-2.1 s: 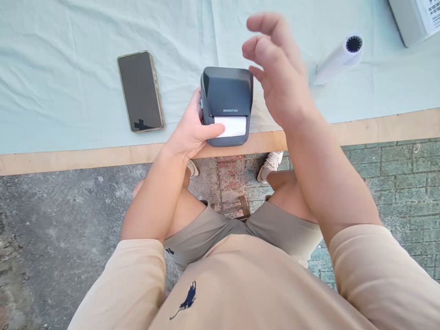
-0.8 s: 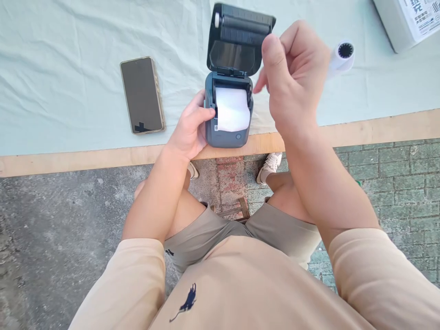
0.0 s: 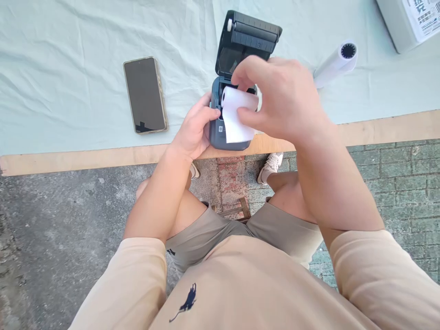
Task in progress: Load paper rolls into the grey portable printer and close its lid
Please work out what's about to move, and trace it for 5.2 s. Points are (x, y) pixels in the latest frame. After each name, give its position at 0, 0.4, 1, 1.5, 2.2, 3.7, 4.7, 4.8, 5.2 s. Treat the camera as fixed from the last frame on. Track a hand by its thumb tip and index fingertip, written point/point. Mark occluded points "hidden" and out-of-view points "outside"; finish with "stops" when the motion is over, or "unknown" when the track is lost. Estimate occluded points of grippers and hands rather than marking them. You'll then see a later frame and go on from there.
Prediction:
white paper roll with narrow core: (239, 103) (298, 64) (284, 78) (288, 76) stops
white paper roll with wide black core: (336, 63) (336, 63) (336, 63) (339, 61) (349, 32) (232, 110) hidden hidden hidden
left hand: (221, 108)/(227, 96) (214, 102)/(219, 101) (215, 102)/(221, 100) (216, 102)/(222, 100) (217, 102)/(222, 102) (228, 115)/(226, 95) (212, 96)/(227, 94) (214, 99)/(225, 94) (210, 96)/(219, 95)
right hand: (246, 114)/(238, 94) (299, 63)/(288, 64) (283, 88)/(296, 61) (329, 73)/(363, 44) (347, 53)/outside (229, 118)/(232, 119) (228, 114)/(239, 69) (230, 110)/(241, 69) (239, 129)/(241, 70)

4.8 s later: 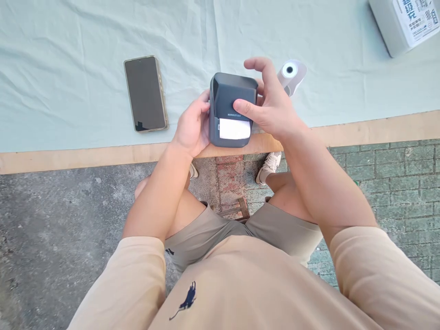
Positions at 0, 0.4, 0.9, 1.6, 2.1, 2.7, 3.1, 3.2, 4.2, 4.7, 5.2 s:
white paper roll with narrow core: (287, 76) (287, 76) (287, 76) (287, 76) (287, 76) (287, 76) (325, 34) (306, 41) (234, 107) (237, 110) hidden
white paper roll with wide black core: hidden hidden (237, 106) (295, 44) (348, 55) hidden hidden hidden (334, 72) stops
left hand: (215, 98)/(226, 93) (211, 95)/(219, 94) (221, 106)/(228, 91) (219, 107)/(226, 96) (219, 105)/(227, 98) (221, 104)/(227, 98) (221, 105)/(228, 96) (222, 105)/(228, 96) (230, 112)/(229, 95) (236, 130)/(231, 91) (230, 125)/(231, 91)
right hand: (231, 109)/(241, 69) (240, 128)/(241, 70) (242, 87)/(241, 94) (299, 72)/(290, 43) (332, 69)/(348, 48) (284, 90)/(293, 63) (306, 62)/(315, 17) (287, 73)/(288, 14) (235, 113)/(236, 119) unknown

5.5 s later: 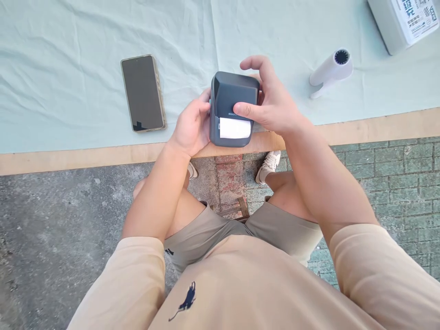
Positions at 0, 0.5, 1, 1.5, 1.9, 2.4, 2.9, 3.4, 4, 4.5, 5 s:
white paper roll with narrow core: hidden hidden (236, 103) (240, 107) (299, 64) (280, 79) stops
white paper roll with wide black core: (331, 69) (331, 69) (331, 69) (331, 69) (331, 69) (331, 69) (331, 69) (360, 43) (351, 32) (239, 97) (234, 110)
left hand: (215, 100)/(227, 90) (211, 99)/(221, 89) (224, 111)/(231, 87) (227, 112)/(233, 91) (223, 110)/(229, 97) (224, 110)/(230, 96) (225, 111)/(228, 96) (224, 111)/(229, 97) (223, 112)/(229, 96) (227, 113)/(231, 95) (225, 102)/(233, 95)
right hand: (231, 113)/(238, 72) (244, 126)/(244, 73) (250, 97)/(243, 98) (247, 108)/(235, 95) (292, 65)/(286, 58) (251, 100)/(265, 81) (330, 72)/(382, 45) (336, 43)/(353, 37) (341, 56)/outside (247, 108)/(236, 92) (230, 118)/(230, 126)

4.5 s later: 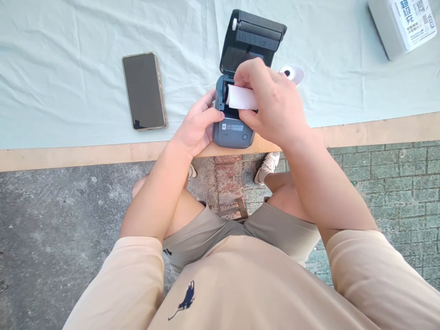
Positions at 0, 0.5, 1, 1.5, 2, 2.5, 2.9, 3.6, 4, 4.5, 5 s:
white paper roll with wide black core: (242, 97) (237, 110) (238, 111) (238, 111) (238, 111) (238, 111) (238, 111) (241, 109) (404, 29) (335, 66) (337, 72)
left hand: (229, 113)/(234, 95) (228, 102)/(236, 95) (234, 121)/(232, 94) (237, 124)/(230, 94) (218, 98)/(232, 92) (223, 102)/(230, 87) (228, 105)/(230, 88) (232, 112)/(235, 91) (228, 108)/(235, 96) stops
right hand: (249, 109)/(239, 93) (232, 118)/(232, 127) (277, 47)/outside (245, 87)/(241, 74) (224, 112)/(238, 75) (240, 128)/(244, 74) (273, 52)/(284, 75) (253, 110)/(234, 92) (414, 10)/(367, 20) (318, 89)/(348, 46) (275, 93)/(284, 67)

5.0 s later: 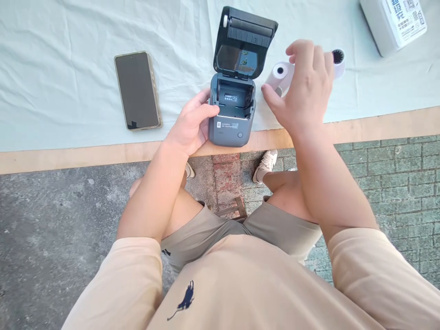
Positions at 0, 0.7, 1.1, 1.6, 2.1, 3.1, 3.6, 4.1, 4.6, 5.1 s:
white paper roll with narrow core: (276, 78) (302, 38) (237, 94) (232, 106) (235, 111) (235, 111) (235, 111) (236, 104) (242, 96) (290, 78)
left hand: (222, 107)/(228, 95) (222, 106)/(227, 96) (223, 107)/(227, 93) (221, 95)/(227, 96) (228, 126)/(227, 92) (214, 100)/(224, 89) (220, 99)/(225, 91) (227, 113)/(229, 89) (226, 111)/(230, 93) (228, 109)/(234, 93)
right hand: (270, 91)/(277, 64) (296, 60)/(295, 4) (246, 104)/(233, 94) (230, 111)/(227, 120) (278, 58)/(299, 6) (232, 109)/(236, 72) (245, 96)/(255, 68) (242, 100)/(238, 100) (250, 107)/(242, 83) (275, 86)/(282, 77)

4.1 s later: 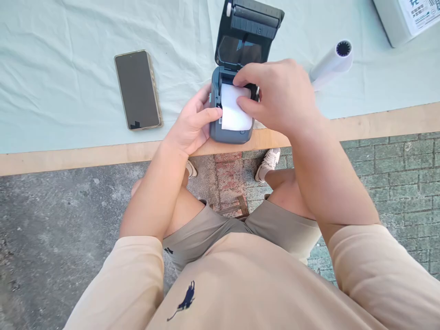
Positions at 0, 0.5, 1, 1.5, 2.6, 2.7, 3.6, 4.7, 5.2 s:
white paper roll with narrow core: (236, 102) (243, 93) (292, 73) (283, 80) stops
white paper roll with wide black core: (333, 61) (333, 61) (333, 61) (333, 61) (359, 44) (365, 35) (233, 99) (237, 122) hidden
left hand: (228, 111)/(230, 86) (226, 109)/(231, 90) (229, 107)/(235, 90) (228, 108)/(233, 93) (226, 107)/(230, 93) (226, 107)/(231, 93) (228, 102)/(230, 95) (234, 124)/(229, 91) (220, 100)/(231, 92)
right hand: (243, 98)/(239, 98) (251, 104)/(242, 80) (277, 82)/(284, 73) (295, 78)/(310, 53) (349, 52)/(375, 20) (351, 48)/(392, 1) (238, 100)/(233, 106) (261, 63)/(258, 32) (226, 105)/(240, 62)

